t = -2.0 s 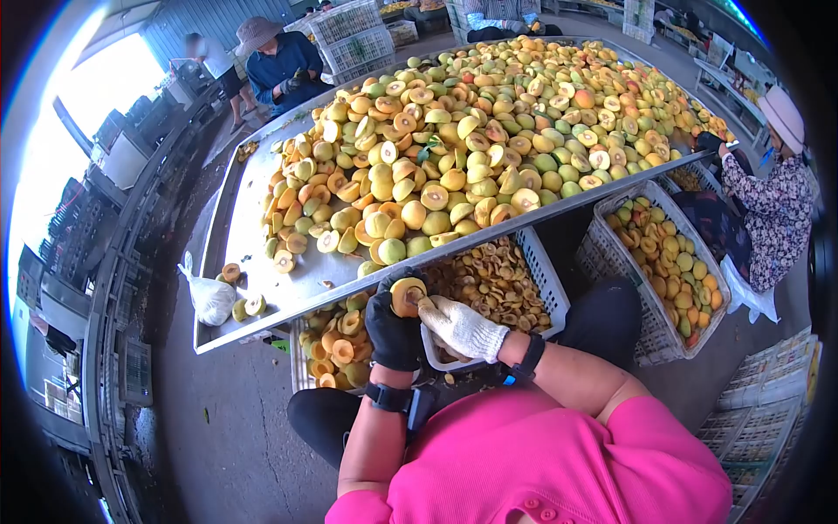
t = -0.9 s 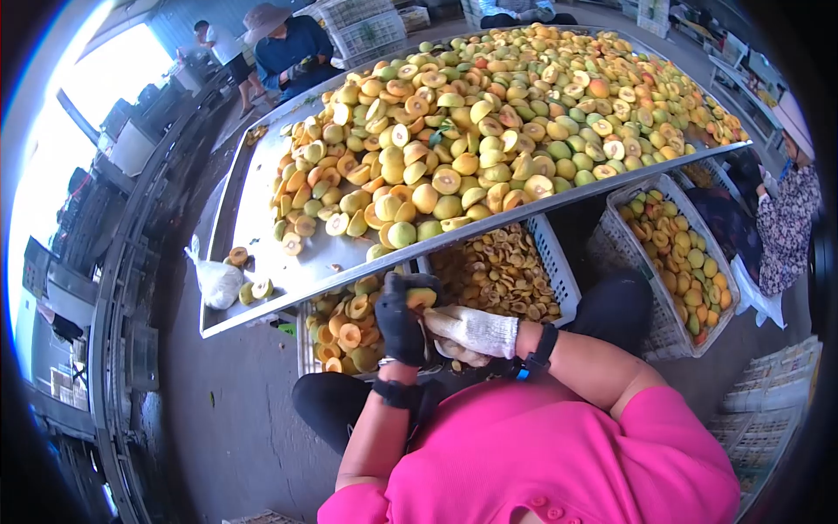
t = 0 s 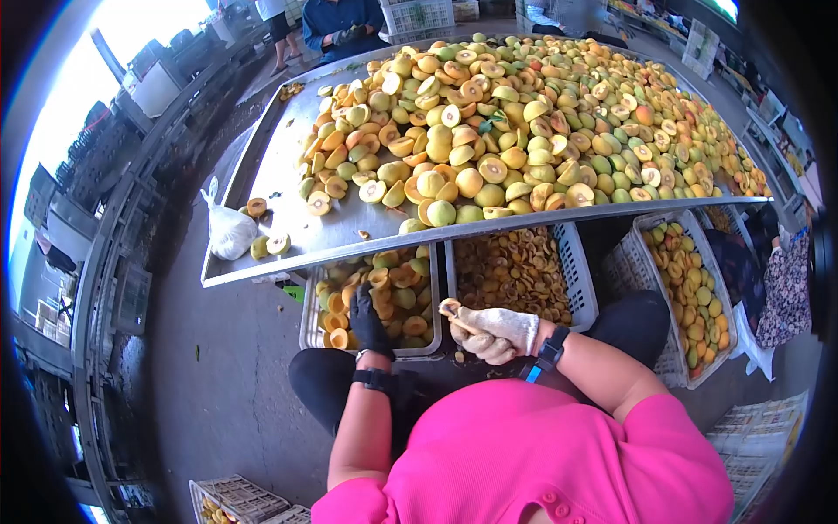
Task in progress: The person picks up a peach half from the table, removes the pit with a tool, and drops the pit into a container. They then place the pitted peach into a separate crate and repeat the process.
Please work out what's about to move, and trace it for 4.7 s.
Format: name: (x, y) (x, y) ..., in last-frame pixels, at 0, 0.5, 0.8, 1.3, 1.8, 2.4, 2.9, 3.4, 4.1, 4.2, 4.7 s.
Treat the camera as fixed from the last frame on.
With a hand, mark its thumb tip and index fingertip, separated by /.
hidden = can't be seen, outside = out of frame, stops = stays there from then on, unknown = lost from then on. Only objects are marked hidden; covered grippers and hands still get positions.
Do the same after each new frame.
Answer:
pitting tool: (461, 322) (452, 326) (454, 316) (455, 317) (468, 316) (482, 300) (495, 285) (501, 269) (486, 292) (499, 301) (496, 290)
orange peach half: hidden hidden hidden hidden hidden hidden hidden (443, 137) (433, 267) (440, 271) (469, 280)
left hand: (368, 290)/(368, 283) (400, 291)/(380, 261) (389, 257)/(379, 249) (426, 308)/(415, 286) (392, 312)/(375, 283) (405, 298)/(397, 283) (439, 168)/(428, 142) (442, 148)/(440, 125) (447, 261)/(424, 239) (447, 265)/(430, 241) (469, 276)/(467, 250)
right hand: (462, 307)/(465, 337) (452, 315)/(460, 342) (454, 304)/(460, 330) (456, 306)/(463, 332) (461, 315)/(472, 328) (505, 339)/(511, 337) (491, 292)/(499, 292) (508, 280)/(505, 271) (498, 282)/(485, 310) (487, 297)/(483, 308) (507, 277)/(494, 310)

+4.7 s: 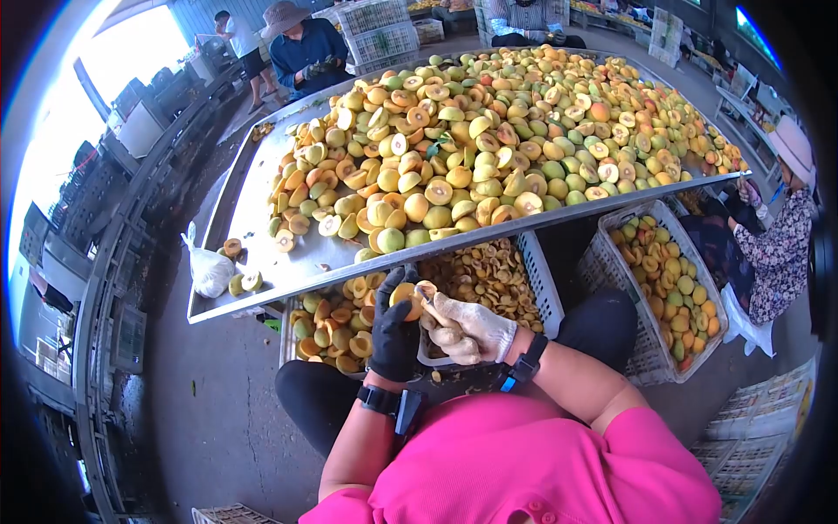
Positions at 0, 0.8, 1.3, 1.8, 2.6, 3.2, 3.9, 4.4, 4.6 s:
pitting tool: (431, 308) (449, 283) (437, 299) (433, 307) (431, 318) (428, 332) (436, 312) (426, 280) (431, 273)
orange peach half: (406, 301) (432, 298) (416, 292) (422, 300) (424, 305) (379, 305) hidden hidden hidden
yellow peach half: hidden hidden hidden hidden hidden hidden hidden (367, 233) (400, 252)
left hand: (404, 297)/(403, 273) (427, 287)/(437, 273) (397, 284)/(420, 273) (413, 288)/(424, 280) (401, 281)/(428, 293) (350, 281)/(376, 291) (378, 230)/(368, 208) (364, 231)/(360, 218) (382, 243)/(392, 233)
right hand: (440, 295)/(431, 327) (451, 283)/(444, 303) (436, 309)/(440, 310) (436, 321)/(433, 320) (430, 317)/(443, 346) (440, 315)/(444, 348) (440, 296)/(434, 326) (436, 282)/(432, 310) (435, 282)/(429, 295)

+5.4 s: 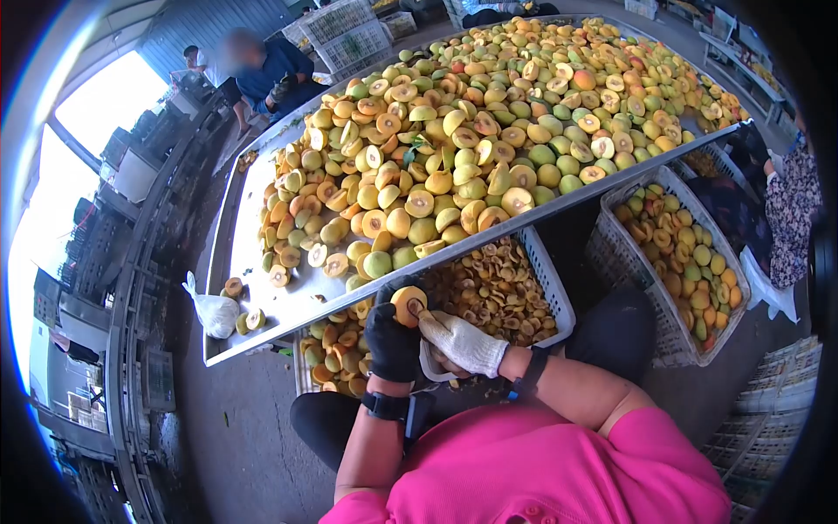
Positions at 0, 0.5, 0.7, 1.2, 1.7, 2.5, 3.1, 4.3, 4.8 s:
pitting tool: (420, 312) (416, 324) (423, 332) (416, 357) (413, 353) (415, 329) (397, 320) hidden hidden
yellow peach half: (409, 305) (407, 313) (406, 314) (410, 334) (360, 339) hidden hidden hidden hidden
yellow peach half: hidden hidden hidden hidden (349, 257) (329, 270) (356, 318) (391, 328) hidden
left hand: (407, 304)/(409, 286) (378, 299)/(403, 292) (375, 300)/(404, 297) (382, 307)/(415, 320) (326, 326)/(349, 320) (349, 267)/(333, 256) (345, 306)/(354, 291) (368, 306)/(385, 297) unknown
right hand: (421, 323)/(421, 338) (417, 333)/(419, 351) (415, 335)/(428, 362) (416, 345)/(430, 373) (424, 334)/(424, 367) (424, 306)/(410, 335) (401, 330)/(405, 343) (399, 353)/(405, 375) unknown

